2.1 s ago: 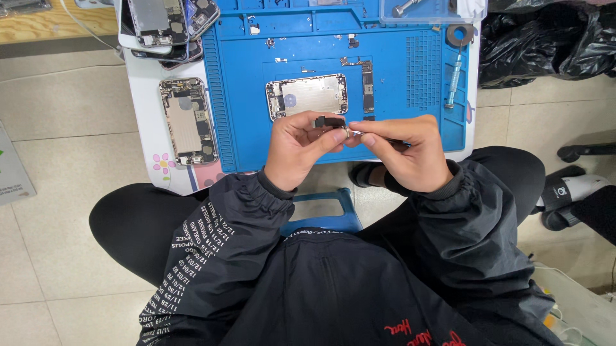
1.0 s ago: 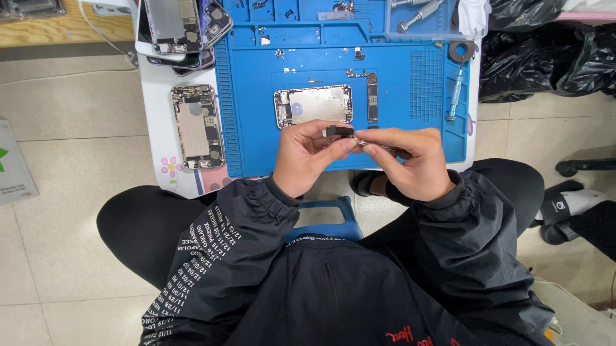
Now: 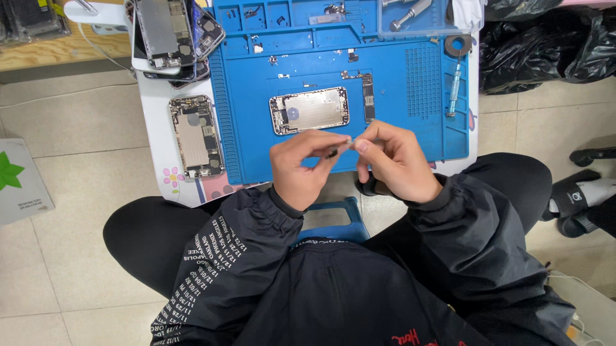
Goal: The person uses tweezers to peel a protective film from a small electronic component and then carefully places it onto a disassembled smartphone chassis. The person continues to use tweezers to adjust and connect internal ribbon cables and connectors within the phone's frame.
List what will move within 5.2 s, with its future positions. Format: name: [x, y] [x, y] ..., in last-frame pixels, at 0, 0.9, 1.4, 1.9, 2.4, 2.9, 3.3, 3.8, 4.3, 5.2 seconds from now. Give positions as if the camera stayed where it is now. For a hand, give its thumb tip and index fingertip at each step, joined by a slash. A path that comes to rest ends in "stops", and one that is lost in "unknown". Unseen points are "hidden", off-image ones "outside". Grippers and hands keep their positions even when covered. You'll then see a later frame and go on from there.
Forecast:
small black flex cable component: [333, 152] [330, 135] [336, 140] [337, 145] [331, 144] [333, 147] [343, 150] [339, 157] [293, 107] [232, 59]
metal tweezers: [371, 146] [371, 149] [372, 149] [376, 154] [368, 152] [373, 152] [380, 157] [382, 162] [407, 122] [409, 117]
left hand: [341, 145]/[346, 136] [343, 144]/[342, 131] [346, 147]/[347, 134] [345, 150]/[347, 138] [339, 145]/[341, 137] [339, 145]/[345, 138] [346, 153]/[352, 143] [341, 159]/[352, 150] [305, 119]/[309, 99] [238, 58]/[239, 55]
right hand: [360, 144]/[354, 155] [358, 144]/[352, 144] [361, 142]/[356, 147] [361, 147]/[356, 153] [356, 147]/[352, 151] [359, 147]/[352, 152] [361, 155]/[360, 163] [361, 164]/[364, 172] [397, 121]/[385, 123] [406, 110]/[397, 119]

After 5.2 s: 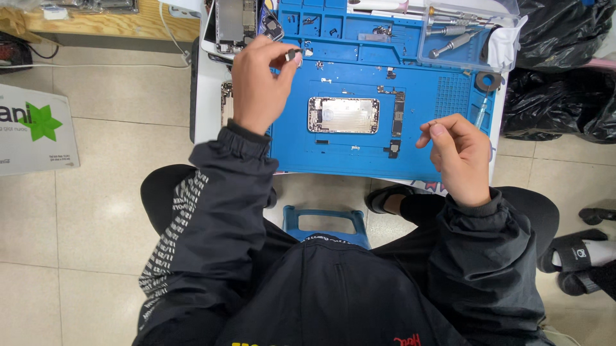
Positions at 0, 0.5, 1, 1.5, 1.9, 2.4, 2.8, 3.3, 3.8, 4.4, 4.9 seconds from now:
small black flex cable component: [292, 56] [304, 43] [299, 43] stops
metal tweezers: [438, 133] [432, 136] [429, 137] [426, 137] [424, 138] [424, 138] [421, 138] [436, 125] [462, 106] [450, 122] [456, 124]
empty silver phone chassis: [344, 115] [344, 115] [344, 115] [344, 115] [344, 115] [344, 115] [344, 115] [344, 115] [344, 115] [357, 114] [368, 127]
left hand: [298, 56]/[299, 53] [288, 45]/[300, 40] [297, 42]/[297, 40] [295, 35]/[288, 31] [301, 38]/[291, 17] [302, 41]/[289, 30] [302, 42]/[291, 24] [336, 76]/[330, 61] [360, 131]/[365, 109] [364, 130]/[374, 100] [378, 109]/[381, 79]
right hand: [437, 125]/[427, 134] [424, 130]/[414, 136] [420, 132]/[412, 136] [417, 133]/[410, 137] [416, 136]/[408, 137] [416, 137]/[408, 137] [414, 137]/[406, 138] [430, 128]/[433, 128] [461, 106]/[452, 103] [445, 118]/[433, 117] [450, 120]/[442, 116]

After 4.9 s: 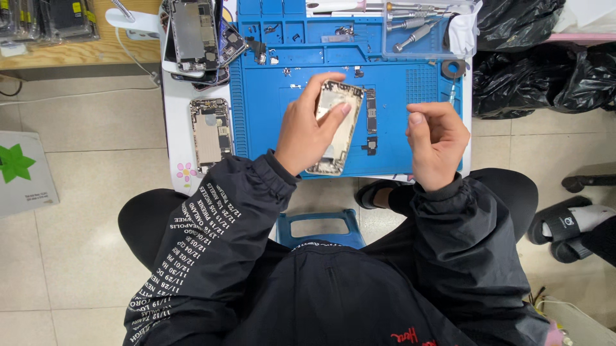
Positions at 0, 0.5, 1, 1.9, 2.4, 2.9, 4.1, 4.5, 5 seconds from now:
metal tweezers: [422, 114] [413, 118] [400, 126] [384, 127] [379, 135] [378, 136] [367, 137] stops
empty silver phone chassis: [334, 129] [344, 157] [344, 161] [344, 165] [344, 164] [344, 165] [342, 169] stops
left hand: [344, 109]/[343, 80] [351, 134]/[341, 110] [348, 139]/[342, 117] [353, 144]/[352, 125] [354, 142]/[352, 124] [352, 143]/[350, 125] [356, 149]/[356, 128] stops
right hand: [416, 111]/[408, 109] [406, 110]/[393, 108] [393, 122]/[398, 91] [385, 126]/[371, 110] [372, 133]/[367, 126] [369, 132]/[365, 124] [367, 134]/[361, 131] [364, 134]/[359, 133] [365, 136]/[359, 136]

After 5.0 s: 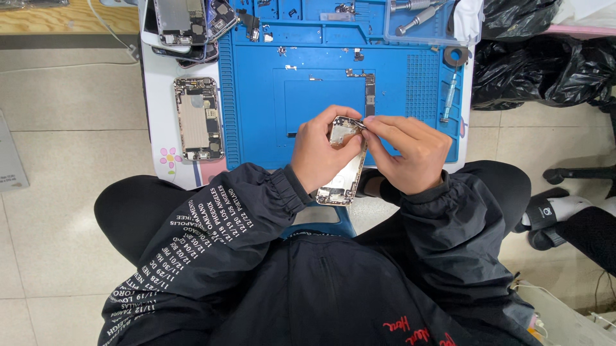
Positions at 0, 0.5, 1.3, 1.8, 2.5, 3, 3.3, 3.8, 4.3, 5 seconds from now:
metal tweezers: [369, 130] [370, 129] [372, 130] [377, 129] [365, 103] [375, 115] [377, 111] [376, 106] [378, 107] [403, 95]
empty silver phone chassis: [342, 161] [341, 162] [342, 163] [336, 157] [325, 139] [334, 146] [333, 144] [329, 134] [320, 123] [345, 130]
left hand: [354, 138]/[355, 118] [355, 141]/[358, 121] [358, 137]/[364, 119] [354, 132]/[361, 113] [338, 118]/[340, 94] [346, 125]/[344, 98] [349, 112]/[348, 103] [346, 101]/[349, 98] [338, 86]/[343, 82] [322, 97]/[329, 89]
right hand: [367, 126]/[361, 125] [371, 127]/[363, 127] [376, 126]/[366, 127] [368, 122]/[359, 121] [354, 94]/[340, 99] [358, 103]/[347, 103] [360, 100]/[351, 102] [360, 97]/[352, 93] [361, 101]/[353, 109] [377, 100]/[373, 80]

